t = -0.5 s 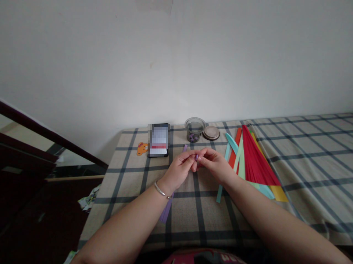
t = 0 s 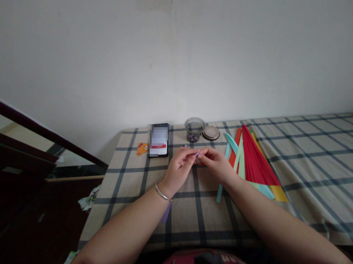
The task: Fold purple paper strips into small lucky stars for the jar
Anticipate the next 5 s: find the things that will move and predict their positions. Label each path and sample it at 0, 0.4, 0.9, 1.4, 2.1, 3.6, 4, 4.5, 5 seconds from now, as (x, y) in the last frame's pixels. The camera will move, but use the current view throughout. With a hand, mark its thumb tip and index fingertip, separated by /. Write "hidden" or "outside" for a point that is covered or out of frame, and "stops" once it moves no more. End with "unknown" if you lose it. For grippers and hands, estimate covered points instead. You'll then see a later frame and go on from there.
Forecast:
left hand: (195, 157)/(200, 153) (196, 159)/(198, 155) (193, 157)/(195, 155) (193, 157)/(196, 157) (195, 157)/(197, 157) (196, 160)/(199, 156) (195, 158)/(197, 155) (196, 158)/(192, 154) (195, 157)/(190, 154)

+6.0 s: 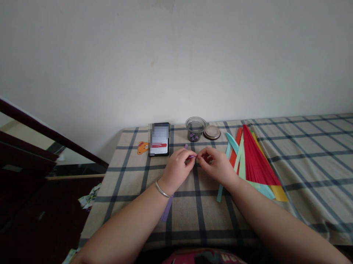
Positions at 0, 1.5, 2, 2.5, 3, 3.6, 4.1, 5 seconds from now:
left hand: (193, 158)/(196, 157) (193, 158)/(194, 159) (194, 157)/(197, 157) (194, 160)/(195, 150) (196, 162)/(196, 156) stops
right hand: (200, 158)/(198, 159) (203, 153)/(202, 154) (205, 152)/(201, 150) (198, 157)/(196, 157) (197, 158)/(197, 159) (199, 154)/(199, 158) (201, 153)/(199, 154) (198, 156)/(201, 157)

